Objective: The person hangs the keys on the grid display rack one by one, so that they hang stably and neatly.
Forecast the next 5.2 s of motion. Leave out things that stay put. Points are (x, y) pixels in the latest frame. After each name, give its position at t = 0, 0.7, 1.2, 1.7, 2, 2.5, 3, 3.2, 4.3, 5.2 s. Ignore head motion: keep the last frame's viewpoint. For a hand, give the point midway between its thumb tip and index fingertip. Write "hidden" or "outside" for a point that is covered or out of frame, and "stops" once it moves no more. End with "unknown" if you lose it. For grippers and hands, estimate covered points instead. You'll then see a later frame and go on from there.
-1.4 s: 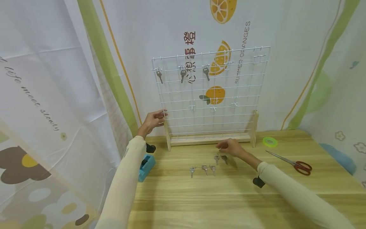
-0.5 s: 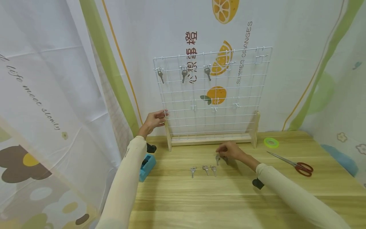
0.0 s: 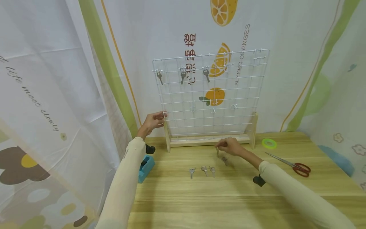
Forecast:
silver key with ring: (218, 152) (224, 131) (227, 115) (229, 99) (231, 88) (235, 70) (232, 72) (230, 72) stops
right hand: (218, 148) (224, 126) (227, 108) (230, 92) (233, 80) (236, 63) (233, 64) (232, 64) (238, 76) (237, 106)

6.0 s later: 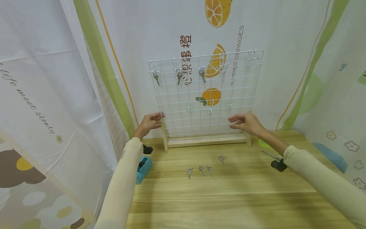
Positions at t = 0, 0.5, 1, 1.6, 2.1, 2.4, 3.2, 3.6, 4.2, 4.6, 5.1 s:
silver key with ring: (221, 159) (221, 159) (221, 159) (221, 159) (221, 159) (223, 160) (230, 144) (232, 133) (237, 109) (245, 88) (252, 70)
right hand: (230, 124) (229, 133) (227, 147) (225, 156) (224, 157) (225, 156) (231, 140) (234, 129) (239, 103) (247, 81) (254, 63)

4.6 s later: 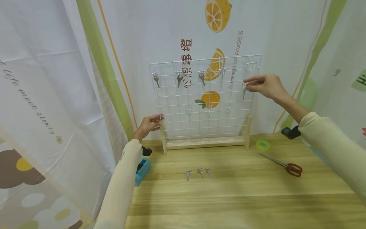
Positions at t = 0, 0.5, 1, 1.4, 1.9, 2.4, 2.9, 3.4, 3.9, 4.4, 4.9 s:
silver key with ring: (244, 92) (251, 74) (255, 72) (252, 72) stops
right hand: (245, 84) (253, 67) (257, 61) (255, 63) (259, 66) (249, 88) (238, 104) (226, 119) (217, 130) (207, 140) (201, 151)

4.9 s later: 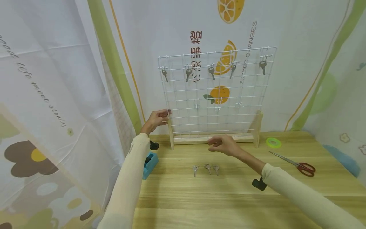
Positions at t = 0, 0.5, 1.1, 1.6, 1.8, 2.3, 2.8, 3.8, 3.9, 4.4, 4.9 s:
silver key with ring: (195, 170) (195, 170) (195, 170) (195, 170) (195, 170) (196, 165) (197, 151) (197, 122) (197, 119) (196, 115) (197, 113)
right hand: (208, 147) (203, 156) (198, 164) (197, 166) (196, 166) (196, 159) (196, 147) (198, 116) (198, 113) (196, 109) (197, 107)

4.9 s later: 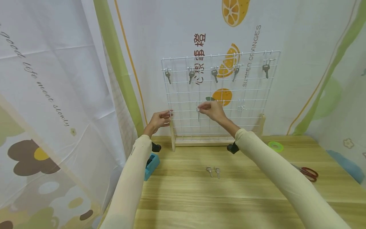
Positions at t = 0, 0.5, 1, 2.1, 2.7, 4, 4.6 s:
silver key with ring: (209, 170) (209, 170) (209, 170) (209, 170) (209, 171) (210, 161) (218, 140)
right hand: (199, 109) (203, 112) (204, 126) (208, 160) (207, 168) (210, 157) (218, 137)

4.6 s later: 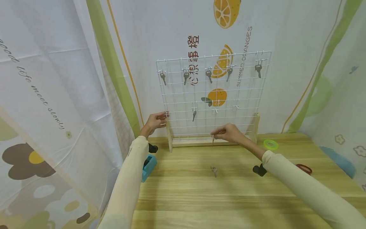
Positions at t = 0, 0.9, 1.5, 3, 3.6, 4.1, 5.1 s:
silver key with ring: (213, 139) (217, 119) (216, 118) stops
silver key with ring: (214, 170) (214, 170) (214, 170) (214, 170) (214, 170) (214, 171) (215, 163)
right hand: (213, 137) (218, 112) (218, 112) (220, 133) (215, 159) (212, 168) (216, 159)

